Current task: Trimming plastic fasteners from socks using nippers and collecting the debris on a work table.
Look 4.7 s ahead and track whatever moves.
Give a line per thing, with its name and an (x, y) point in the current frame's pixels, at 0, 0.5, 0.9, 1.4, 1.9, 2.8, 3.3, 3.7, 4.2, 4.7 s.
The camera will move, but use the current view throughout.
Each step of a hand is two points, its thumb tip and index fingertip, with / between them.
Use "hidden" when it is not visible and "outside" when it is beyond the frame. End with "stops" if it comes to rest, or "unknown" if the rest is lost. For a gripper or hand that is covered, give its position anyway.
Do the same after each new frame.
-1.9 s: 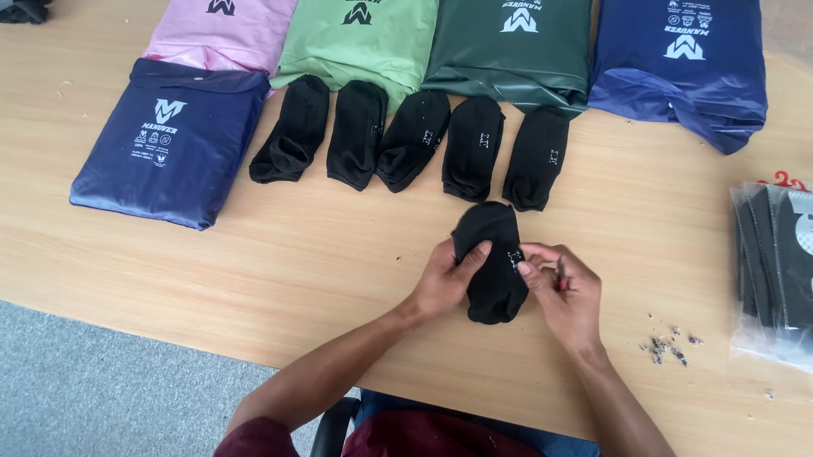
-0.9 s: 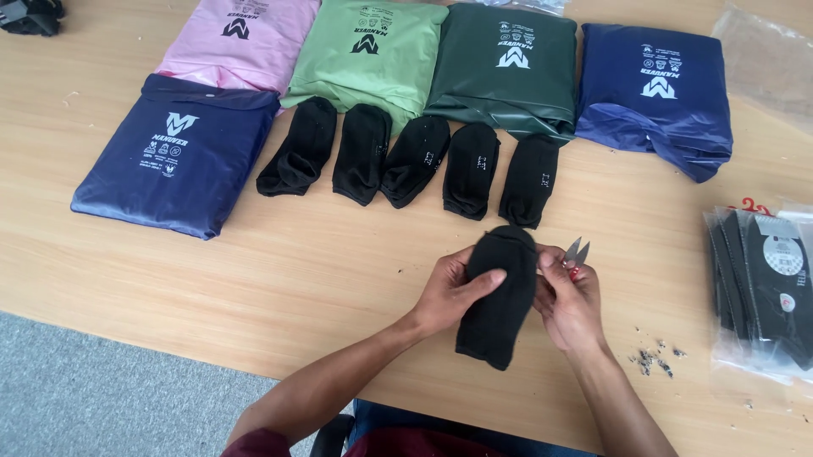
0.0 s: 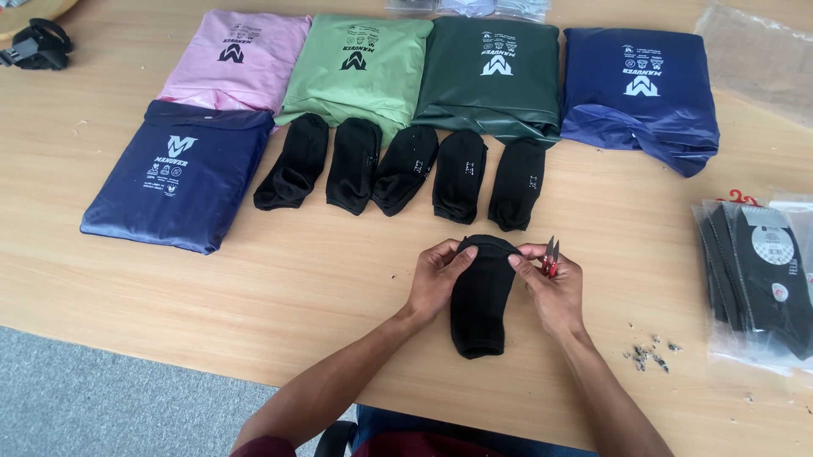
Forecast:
red thread nippers: (551, 259) (552, 261) (551, 250) (544, 270) (542, 270) stops
left hand: (471, 249)/(471, 257) (490, 234)/(486, 252) (488, 244)/(489, 251) (494, 251)/(493, 261) (494, 253)/(491, 264) (497, 260)/(491, 264) stops
right hand: (514, 260)/(519, 253) (515, 259)/(520, 255) (552, 247)/(548, 247) (528, 272)/(530, 263) stops

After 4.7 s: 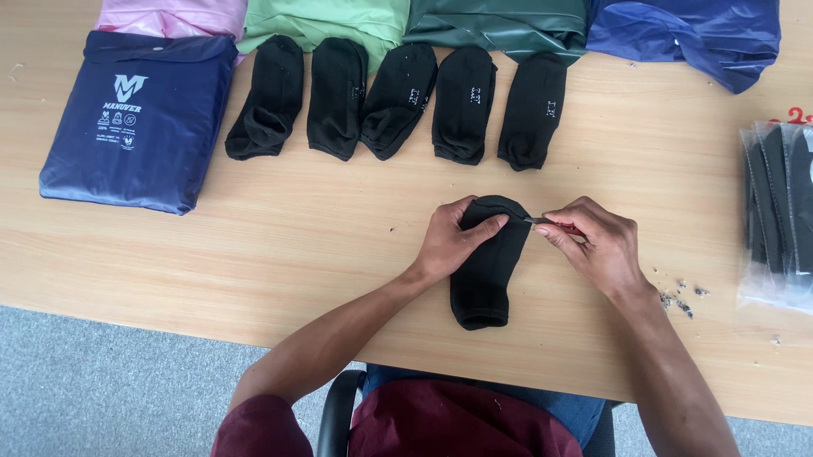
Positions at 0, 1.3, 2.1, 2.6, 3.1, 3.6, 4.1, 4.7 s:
left hand: (509, 216)/(501, 220) (506, 209)/(500, 225) (508, 210)/(500, 227) (510, 212)/(500, 230) stops

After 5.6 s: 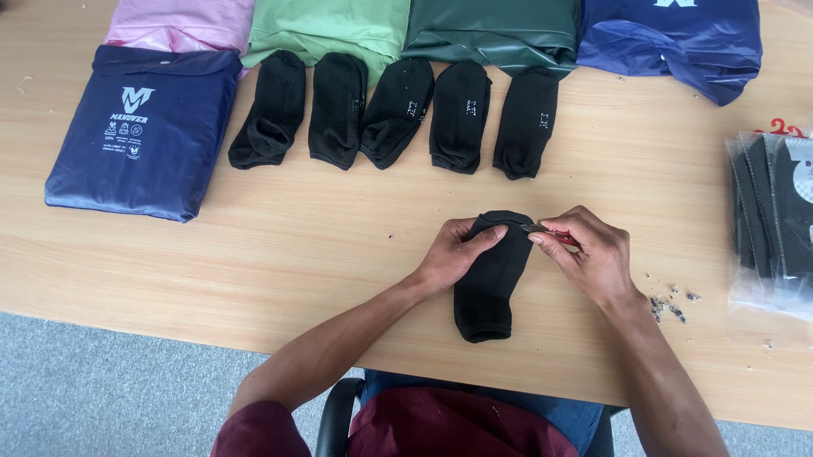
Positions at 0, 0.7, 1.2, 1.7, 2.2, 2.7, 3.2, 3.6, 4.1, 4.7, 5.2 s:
left hand: (510, 219)/(503, 241) (513, 221)/(502, 244) (517, 225)/(502, 250) (517, 227)/(503, 253) (516, 227)/(507, 251) (517, 227)/(505, 251) (508, 225)/(512, 235) (489, 220)/(496, 240) (496, 226)/(500, 250) (506, 230)/(504, 252) (505, 231)/(503, 253)

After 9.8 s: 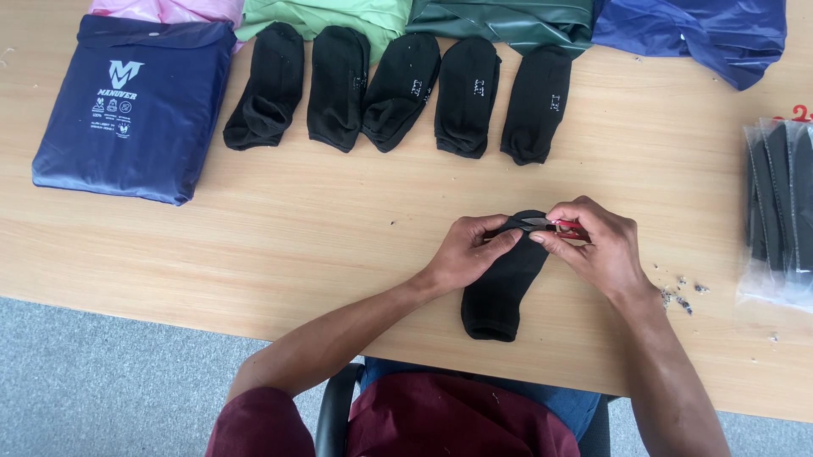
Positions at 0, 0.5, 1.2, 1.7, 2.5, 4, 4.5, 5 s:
left hand: (521, 228)/(519, 245) (524, 225)/(513, 250) (519, 222)/(507, 253) (518, 223)/(503, 255) (521, 222)/(504, 256) (523, 234)/(524, 227) stops

